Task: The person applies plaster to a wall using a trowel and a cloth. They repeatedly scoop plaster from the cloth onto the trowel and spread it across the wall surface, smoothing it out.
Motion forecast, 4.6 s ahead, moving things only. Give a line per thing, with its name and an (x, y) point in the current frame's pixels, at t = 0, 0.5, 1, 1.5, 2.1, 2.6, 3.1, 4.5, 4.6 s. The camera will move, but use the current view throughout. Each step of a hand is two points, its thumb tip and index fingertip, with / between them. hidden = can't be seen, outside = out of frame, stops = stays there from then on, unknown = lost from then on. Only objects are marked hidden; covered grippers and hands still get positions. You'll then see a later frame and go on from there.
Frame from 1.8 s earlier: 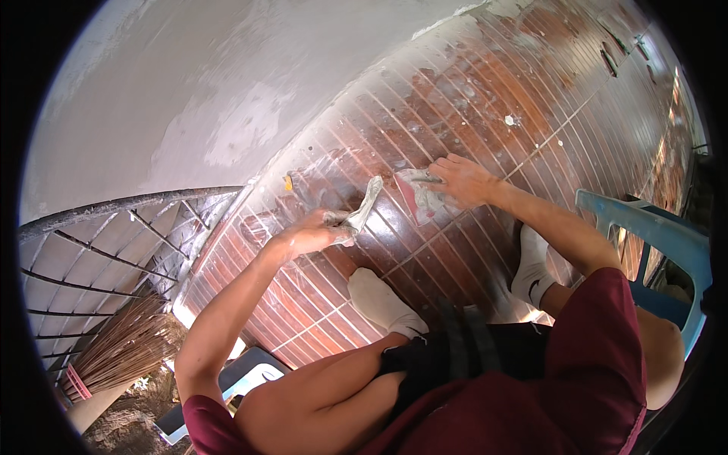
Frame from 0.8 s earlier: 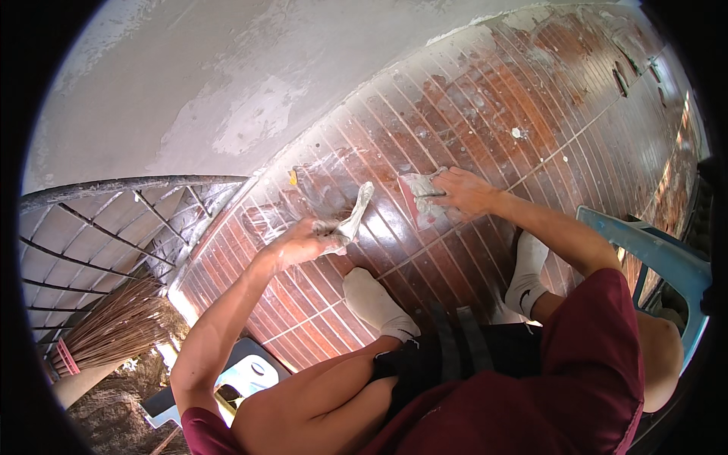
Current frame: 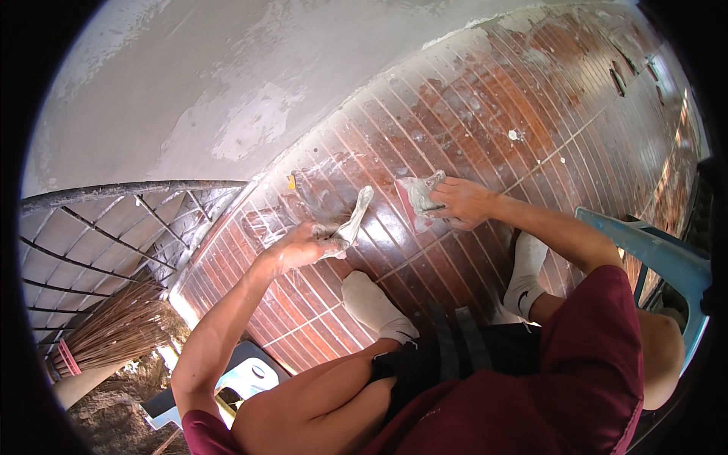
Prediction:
right hand: (454, 221)/(430, 212) (449, 218)/(429, 210) (451, 221)/(426, 210) (457, 224)/(435, 214) (456, 216)/(432, 203) (444, 213)/(421, 202) (448, 209)/(425, 198) (459, 220)/(438, 213) (459, 218)/(439, 211)

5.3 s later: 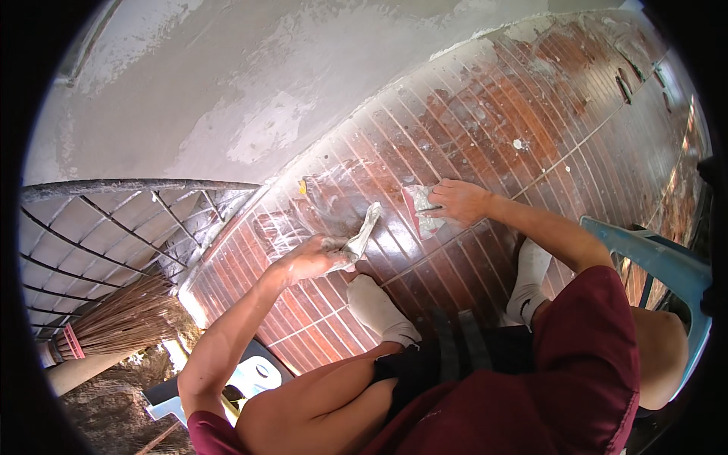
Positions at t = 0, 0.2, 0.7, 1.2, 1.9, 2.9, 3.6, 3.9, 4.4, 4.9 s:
right hand: (452, 222)/(428, 214) (447, 209)/(428, 197) (452, 220)/(430, 214) (449, 212)/(425, 199) (457, 220)/(432, 208) (458, 225)/(438, 211) (442, 216)/(428, 198) (438, 219)/(421, 206) (459, 231)/(433, 222) (445, 213)/(419, 198)

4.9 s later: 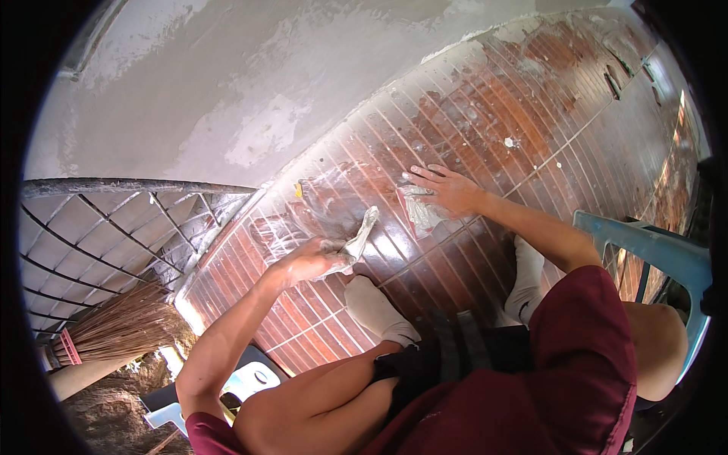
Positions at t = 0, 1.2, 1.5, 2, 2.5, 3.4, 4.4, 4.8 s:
right hand: (440, 213)/(414, 198) (425, 207)/(401, 197) (426, 209)/(404, 197) (440, 232)/(419, 227) (441, 227)/(420, 221) (455, 236)/(436, 231) (431, 210)/(413, 196) (448, 218)/(429, 207)

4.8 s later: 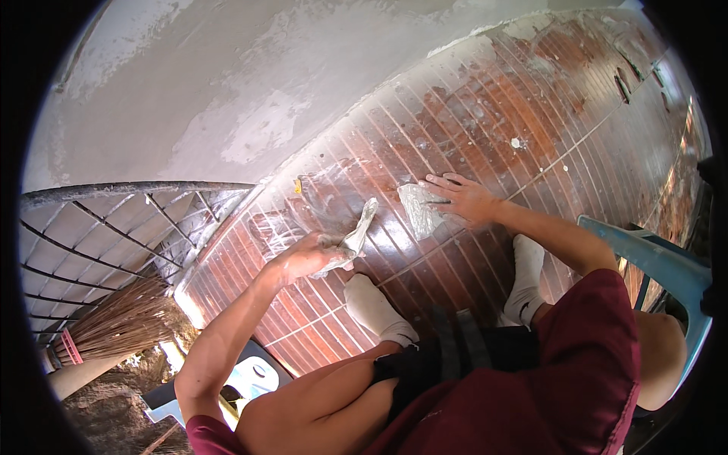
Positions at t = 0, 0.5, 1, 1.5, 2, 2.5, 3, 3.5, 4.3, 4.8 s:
plaster-coated putty knife: (359, 231) (362, 232) (362, 232) (360, 233) (365, 207) (379, 201) (380, 198) (377, 198) (374, 202) (367, 198)
wide red plaster scraper: (425, 209) (425, 209) (425, 209) (425, 209) (425, 209) (425, 209) (425, 209) (425, 209) (425, 209) (449, 230)
left hand: (349, 255)/(355, 248) (350, 256)/(356, 250) (350, 257)/(354, 251) (348, 260)/(353, 252) (356, 229)/(363, 219) (369, 217)/(380, 209) (372, 211)/(384, 204) (369, 212)/(381, 206) (369, 212)/(377, 211) (360, 212)/(372, 209)
right hand: (450, 218)/(431, 206) (449, 210)/(429, 199) (431, 208)/(414, 196) (424, 204)/(407, 187) (439, 178)/(405, 176) (451, 231)/(443, 206) (448, 227)/(443, 200) (448, 228)/(441, 201) (465, 211)/(433, 180) (470, 223)/(457, 210)

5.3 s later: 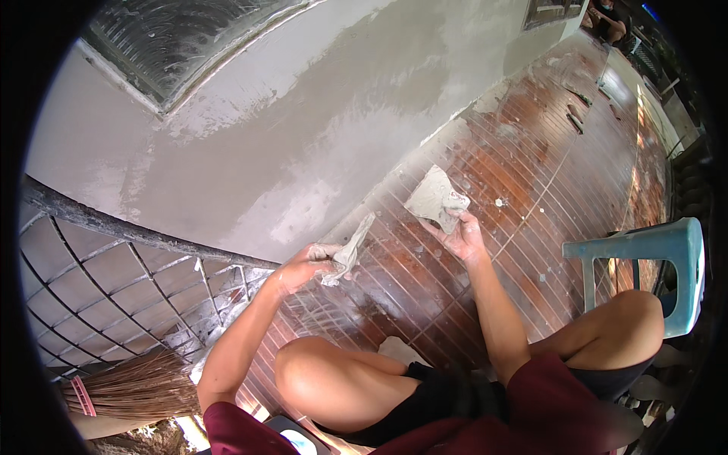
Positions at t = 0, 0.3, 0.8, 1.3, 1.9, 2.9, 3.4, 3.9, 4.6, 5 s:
plaster-coated putty knife: (350, 248) (338, 224) (279, 299) (263, 337) (220, 325) (186, 325) (200, 311) (200, 316) (202, 323) (209, 323)
wide red plaster scraper: (436, 198) (411, 172) (400, 177) (408, 156) (341, 213) (311, 148) (408, 159) (369, 188) (371, 190) (420, 217)
left hand: (337, 271)/(355, 259) (327, 260)/(341, 245) (275, 333)/(281, 316) (264, 366)/(267, 347) (221, 355)/(226, 341) (193, 353)/(198, 343) (205, 340)/(210, 332) (207, 349)/(213, 339) (209, 358)/(216, 347) (215, 359)/(222, 349)
right hand: (452, 208)/(440, 195) (417, 178)/(408, 170) (398, 186)/(397, 180) (390, 171)/(408, 153) (333, 240)/(343, 203) (309, 178)/(317, 138) (411, 176)/(413, 170) (381, 204)/(374, 195) (384, 204)/(380, 194) (423, 210)/(426, 204)

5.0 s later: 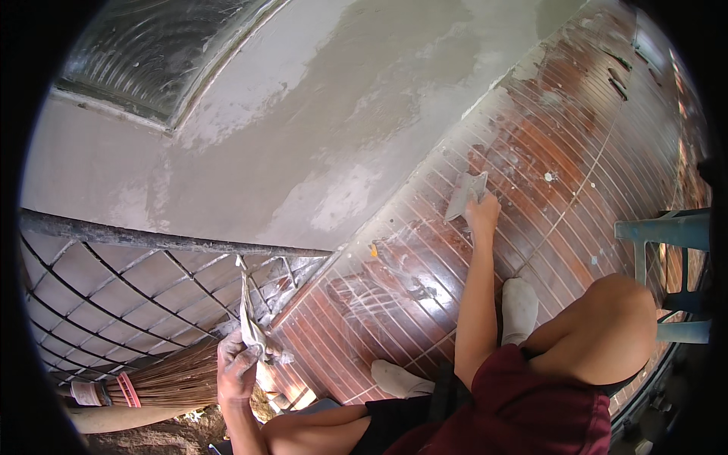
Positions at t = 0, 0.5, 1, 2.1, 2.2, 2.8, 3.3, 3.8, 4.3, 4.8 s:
plaster-coated putty knife: (249, 317) (253, 318) (312, 303) (296, 298) (291, 297) (267, 297) (262, 311) (256, 319) (250, 317) (242, 332)
wide red plaster scraper: (466, 196) (459, 178) (456, 151) (420, 73) (382, 95) (404, 68) (295, 195) (431, 86) (288, 234) (383, 78)
left hand: (254, 352)/(263, 342) (259, 349)/(266, 337) (310, 324)/(317, 308) (296, 320)/(304, 310) (291, 324)/(301, 311) (270, 324)/(282, 307) (268, 339)/(278, 322) (263, 350)/(271, 332) (259, 347)/(266, 328) (252, 359)/(260, 339)
right hand: (469, 188)/(472, 181) (475, 188)/(464, 175) (459, 158)/(459, 147) (403, 102)/(418, 81) (373, 133)/(382, 104) (403, 110)/(421, 77) (302, 220)/(298, 190) (409, 131)/(430, 100) (303, 254)/(295, 220) (368, 123)/(387, 86)

